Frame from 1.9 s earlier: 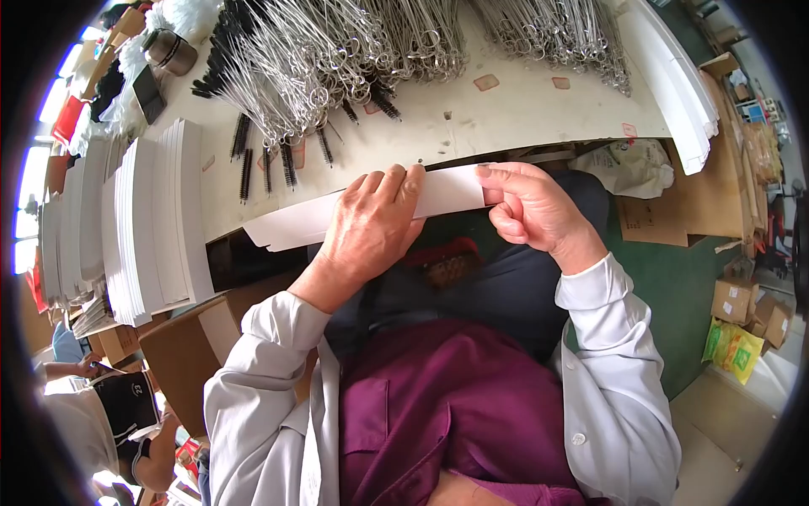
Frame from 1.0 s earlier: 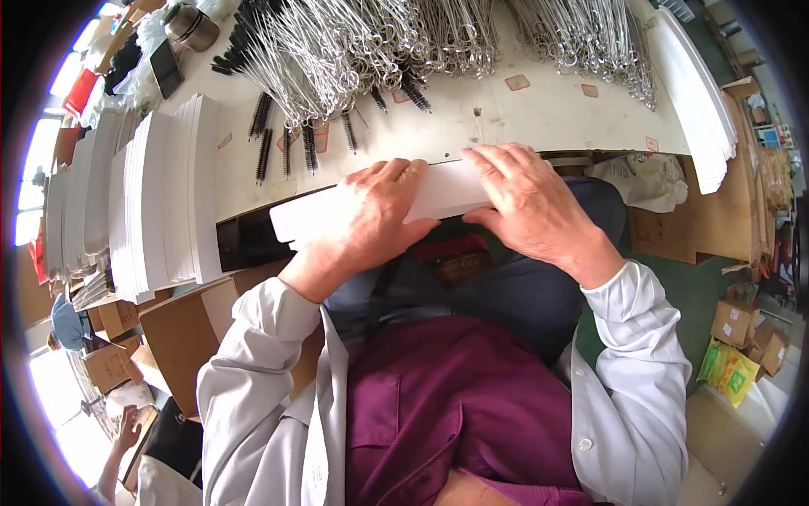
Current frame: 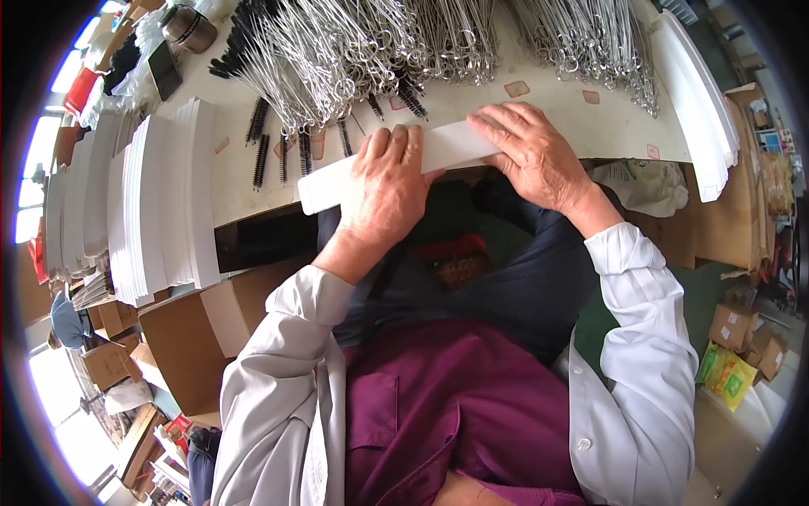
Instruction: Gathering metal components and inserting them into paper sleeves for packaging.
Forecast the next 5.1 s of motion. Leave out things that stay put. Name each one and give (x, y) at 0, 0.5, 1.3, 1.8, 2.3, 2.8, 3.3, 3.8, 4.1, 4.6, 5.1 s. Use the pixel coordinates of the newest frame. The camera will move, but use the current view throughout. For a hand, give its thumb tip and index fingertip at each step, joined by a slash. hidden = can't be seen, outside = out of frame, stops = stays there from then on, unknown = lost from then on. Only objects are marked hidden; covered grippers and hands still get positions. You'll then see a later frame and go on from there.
long white paper sleeve box: (432, 149) (434, 157) (436, 181) (396, 263) (390, 283) (408, 279) (424, 276) (439, 272) (448, 265) (448, 271) (445, 276)
left hand: (432, 172)/(418, 130) (371, 198)/(376, 152) (330, 223)/(341, 183) (427, 279)/(413, 240) (422, 286)/(399, 248) (439, 290)/(420, 235) (447, 290)/(437, 240) (452, 283)/(449, 245) (461, 279)/(455, 233) (460, 278)/(445, 243) (452, 282)/(440, 253)
right hand: (492, 158)/(472, 118) (487, 169)/(481, 119) (535, 167)/(521, 133) (465, 250)/(447, 220) (470, 255)/(483, 228) (456, 264)/(450, 261) (451, 276)/(449, 272) (462, 269)/(462, 240) (469, 261)/(471, 234) (461, 255)/(460, 248) (463, 251)/(465, 259)

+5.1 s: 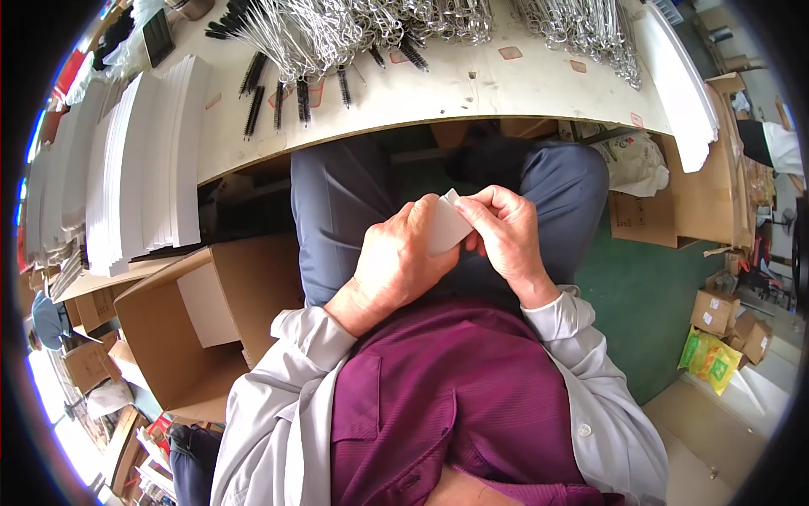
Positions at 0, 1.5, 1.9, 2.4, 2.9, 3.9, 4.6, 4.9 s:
long white paper sleeve box: (441, 229) (419, 214) (394, 174) (375, 160) (344, 128) (227, 87) (223, 129) (223, 129)
left hand: (447, 238)/(435, 205) (435, 237)/(416, 190) (363, 221)/(356, 170) (350, 180)/(344, 131) (324, 171)/(303, 122) (233, 141)/(203, 118) (264, 100)/(246, 98) (287, 85)/(289, 75)
right hand: (460, 201)/(461, 211) (453, 194)/(448, 172) (501, 125)/(491, 110) (516, 129)/(504, 121) (510, 124)/(504, 107) (489, 135)/(482, 127) (470, 111)/(468, 103) (457, 111)/(456, 102)

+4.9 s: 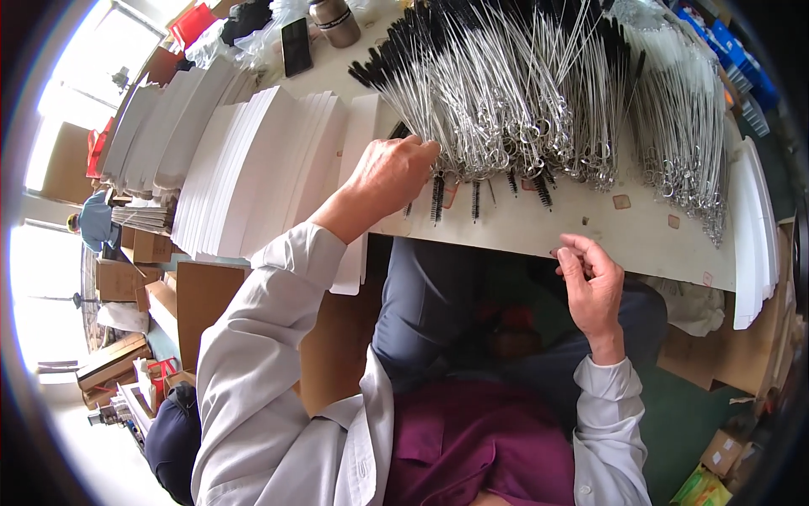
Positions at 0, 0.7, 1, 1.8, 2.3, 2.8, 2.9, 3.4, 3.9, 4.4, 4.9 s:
bunch of black-bristled wire brushes: hidden hidden hidden (386, 66) (313, 55) (513, 134) (560, 159) (689, 218) stops
left hand: (422, 164)/(426, 155) (420, 158)/(421, 151) (428, 176)/(423, 168) (377, 94)/(375, 102) (236, 64)/(252, 68) (493, 318)/(486, 323) (501, 324)/(499, 327) (600, 292)/(609, 279) (636, 189)/(630, 171) (667, 171)/(664, 149) (675, 176)/(673, 170)
right hand: (563, 250)/(564, 238) (523, 240)/(524, 229) (521, 238)/(522, 227) (404, 182)/(410, 147) (401, 173)/(415, 135) (545, 138)/(463, 148) (572, 164)/(513, 163) (686, 217)/(666, 208) (684, 226)/(663, 221) (681, 229)/(663, 223) (678, 230)/(662, 225)

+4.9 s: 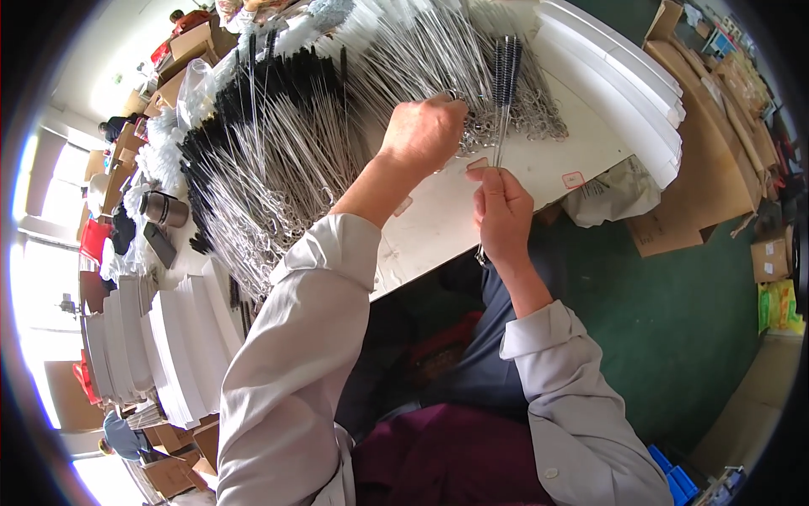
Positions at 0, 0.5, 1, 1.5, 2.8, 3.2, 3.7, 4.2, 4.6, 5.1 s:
long white paper sleeve box: (224, 323) (224, 323) (224, 323) (224, 323) (224, 323) (224, 323) (224, 323) (224, 323) (224, 323) (240, 333)
bunch of black-bristled wire brushes: (498, 149) (498, 150) (499, 151) (499, 151) (448, 63) (315, 185) (360, 259) (378, 281) (380, 294) (383, 303)
bunch of white-bristled wire brushes: hidden hidden hidden (405, 66) (249, 186) (319, 304) (355, 292) (374, 300) (392, 303) (395, 311)
left hand: (456, 121)/(454, 115) (444, 124)/(440, 113) (445, 128)/(443, 124) (418, 121)/(415, 119) (123, 112)/(160, 88) (206, 197)/(248, 191) (247, 222)/(258, 219) (275, 241)/(282, 238) (312, 316)/(309, 305) (274, 342)/(245, 349)
right hand: (487, 172)/(467, 181) (489, 171)/(468, 182) (487, 171)/(468, 179) (488, 170)/(468, 183) (441, 67)/(425, 84) (345, 195)/(329, 240) (390, 287)/(377, 309) (406, 311)/(396, 326) (406, 319)/(396, 327) (408, 323)/(405, 335)

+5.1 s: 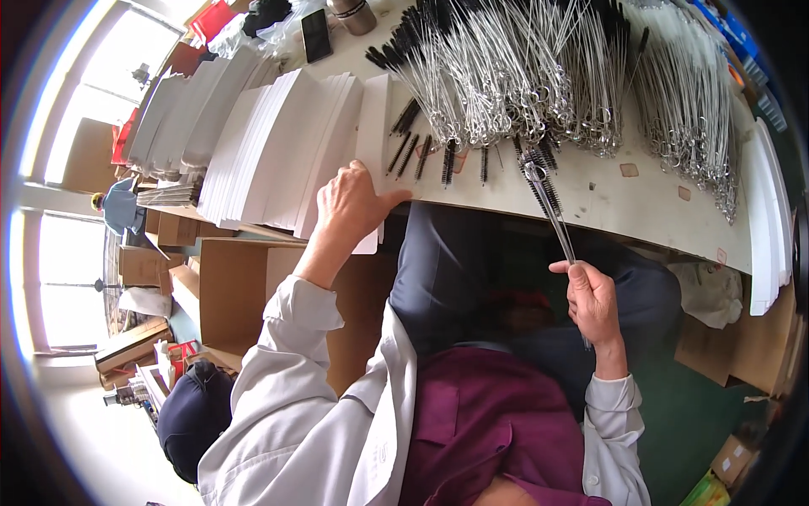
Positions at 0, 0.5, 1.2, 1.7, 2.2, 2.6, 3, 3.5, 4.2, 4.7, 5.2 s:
long white paper sleeve box: (370, 162) (349, 152) (371, 130) (399, 141) (472, 180) (495, 246) (487, 273) (488, 286) (481, 288) (493, 288) (500, 287)
bunch of black-bristled wire brushes: (559, 231) (545, 243) (501, 272) (509, 268) (531, 272) (551, 276) (569, 279) (557, 280) (546, 278) hidden hidden
bunch of white-bristled wire brushes: (564, 245) (551, 257) (510, 282) (518, 278) (538, 280) (556, 282) (572, 284) (558, 287) (546, 285) hidden hidden
left hand: (403, 194)/(359, 182) (355, 198)/(362, 196) (411, 141)/(427, 134) (441, 161)/(463, 160) (508, 219)/(528, 225) (510, 292)/(548, 245) (510, 293)/(509, 260) (524, 303)/(510, 266) stops
right hand: (573, 263)/(552, 272) (561, 276)/(542, 285) (534, 305)/(522, 313) (539, 295)/(530, 311) (524, 267)/(513, 260) (565, 303)/(552, 287) (594, 274)/(603, 259) (578, 263)/(570, 264) (548, 276)/(555, 272) (549, 279)/(550, 266) (541, 294)/(539, 276)

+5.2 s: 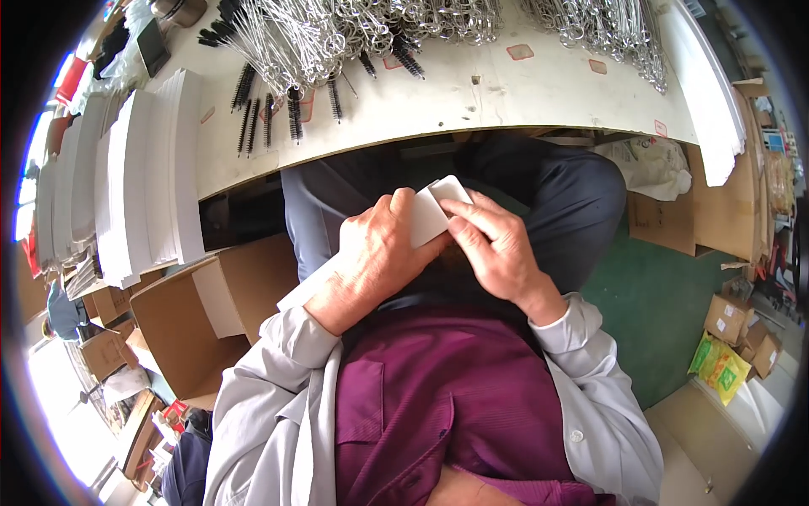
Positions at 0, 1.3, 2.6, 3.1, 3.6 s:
long white paper sleeve box: (379, 243) (417, 223) (410, 220) (376, 247) (140, 160)
left hand: (441, 237)/(411, 202) (432, 231)/(415, 189) (422, 234)/(405, 189) (385, 254)/(371, 230) (151, 172)/(142, 173)
right hand: (452, 222)/(443, 203) (427, 212)/(430, 210) (413, 227)/(417, 187) (446, 182)/(438, 152) (461, 113)/(457, 108)

